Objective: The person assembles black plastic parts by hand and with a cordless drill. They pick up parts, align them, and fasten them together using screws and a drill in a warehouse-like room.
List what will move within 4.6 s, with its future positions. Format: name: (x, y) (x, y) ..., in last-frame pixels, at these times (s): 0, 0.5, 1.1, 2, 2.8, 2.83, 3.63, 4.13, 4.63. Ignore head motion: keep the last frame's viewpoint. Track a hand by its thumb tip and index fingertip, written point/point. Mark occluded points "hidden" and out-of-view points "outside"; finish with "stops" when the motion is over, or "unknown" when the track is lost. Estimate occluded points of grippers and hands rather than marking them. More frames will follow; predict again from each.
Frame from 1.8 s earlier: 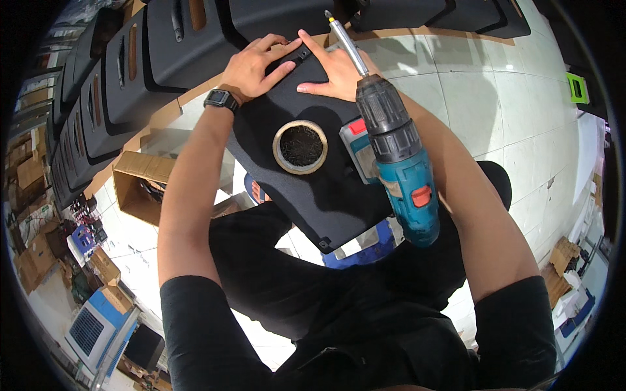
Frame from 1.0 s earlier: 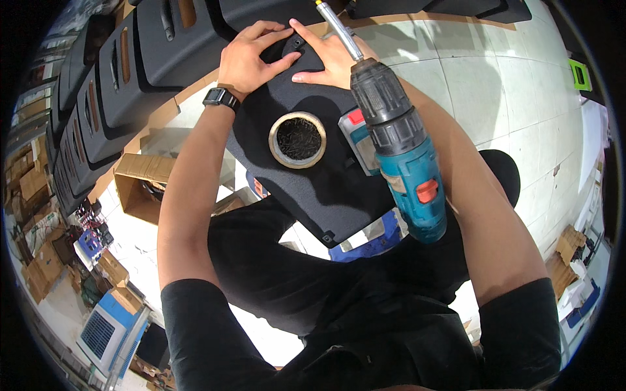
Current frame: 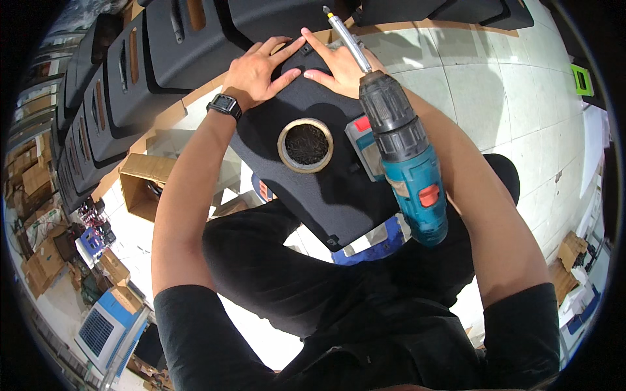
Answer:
small black plastic foot: (306, 50) (305, 48) (305, 46) (306, 48) (301, 51) (302, 50) (317, 69) hidden hidden
left hand: (296, 69)/(302, 41) (305, 58)/(300, 39) (306, 55)/(300, 42) (292, 66)/(300, 40) (305, 58)/(295, 45) (305, 57)/(296, 45) (252, 104)/(234, 77) (270, 202)/(263, 184) (224, 219)/(219, 204)
right hand: (307, 75)/(303, 30) (306, 76)/(303, 29) (308, 77)/(301, 33) (308, 74)/(303, 30) (306, 79)/(297, 38) (307, 79)/(298, 38) (446, 123)/(445, 87) outside unknown

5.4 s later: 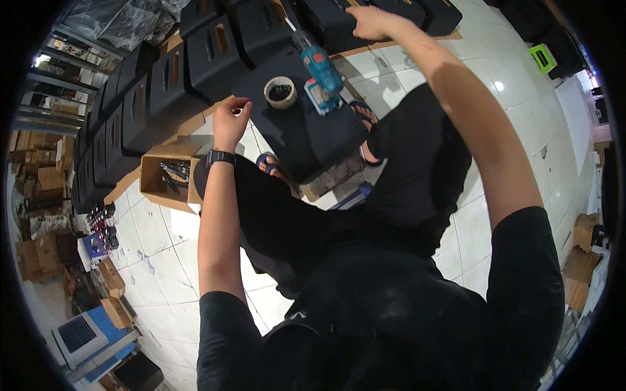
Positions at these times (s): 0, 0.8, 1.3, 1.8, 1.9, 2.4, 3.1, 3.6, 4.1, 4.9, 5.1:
teal cordless drill: (318, 70) (318, 70) (318, 70) (318, 70) (318, 70) (318, 70) (318, 70) (318, 70) (318, 70) (319, 91) (310, 72)
left hand: (251, 102)/(248, 99) (302, 68)/(300, 62) (303, 67)/(300, 60) (303, 70)/(300, 62) (303, 70)/(300, 62) (290, 70)/(295, 59) (291, 73)/(299, 60) (279, 65)/(279, 48) (257, 72)/(256, 65) (289, 109)/(290, 104) (289, 106)/(288, 100)
right hand: (355, 34)/(346, 12) (300, 83)/(308, 54) (300, 85)/(307, 54) (299, 85)/(303, 55) (299, 85)/(304, 55) (296, 82)/(304, 53) (297, 84)/(304, 54) (300, 83)/(307, 54) (323, 78)/(325, 56) (312, 118)/(312, 95) (309, 94)/(312, 71)

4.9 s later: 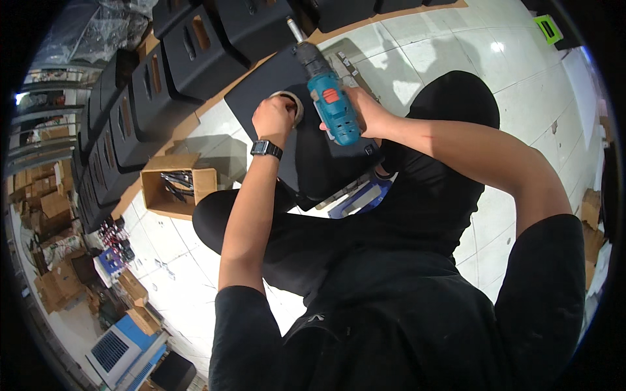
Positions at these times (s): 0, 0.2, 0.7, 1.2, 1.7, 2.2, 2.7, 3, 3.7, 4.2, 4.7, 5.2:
teal cordless drill: (328, 96) (318, 74) (368, 17) (357, 49) (349, 54) (338, 65) outside outside (307, 6) (289, 14) (336, 21) (344, 27)
small black screw: hidden hidden hidden (214, 56) (215, 57) (220, 56) (270, 38) (298, 36) hidden hidden hidden hidden
left hand: (292, 109)/(291, 103) (290, 106)/(288, 99) (262, 91)/(262, 94) (207, 64)/(216, 61) (204, 62)/(213, 57) (212, 57)/(221, 53) (268, 38)/(270, 38) (291, 56)/(290, 48) (299, 59)/(294, 50) (301, 55)/(293, 49) stops
right hand: (323, 130)/(319, 100) (316, 103)/(316, 73) (329, 36)/(334, 29) (328, 81)/(326, 73) (331, 87)/(323, 74) (333, 96)/(329, 69) (330, 3)/(338, 6) (320, 16)/(328, 20) (315, 26)/(320, 28) (309, 26)/(319, 31) stops

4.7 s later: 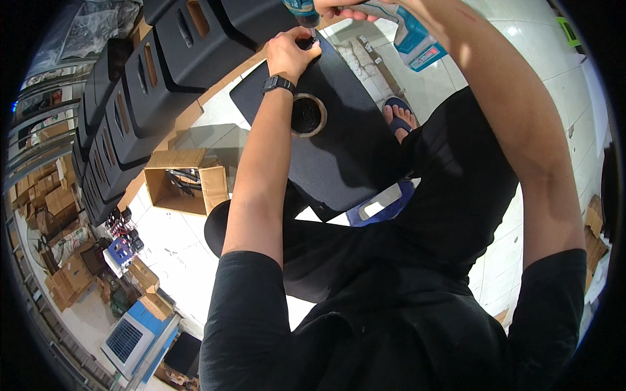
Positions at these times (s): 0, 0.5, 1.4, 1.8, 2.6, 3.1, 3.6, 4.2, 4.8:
teal cordless drill: (377, 18) (388, 27) (391, 29) (393, 18) (373, 13) (384, 3) outside outside (312, 14)
small black screw: hidden hidden hidden hidden hidden hidden (187, 49) (196, 67) (157, 123)
left hand: (319, 45)/(308, 34) (321, 44)/(308, 33) (317, 45)/(305, 35) (315, 44)/(307, 34) (314, 42)/(307, 33) (250, 15)/(253, 14) (192, 56)/(192, 40) (197, 74)/(201, 58) (159, 126)/(157, 104)
right hand: (338, 17)/(353, 20) (338, 18)/(355, 24) (329, 20)/(341, 25) (341, 10)/(352, 13) outside outside (329, 12)/(329, 15) (339, 29)/(341, 22) (320, 65)/(305, 47)

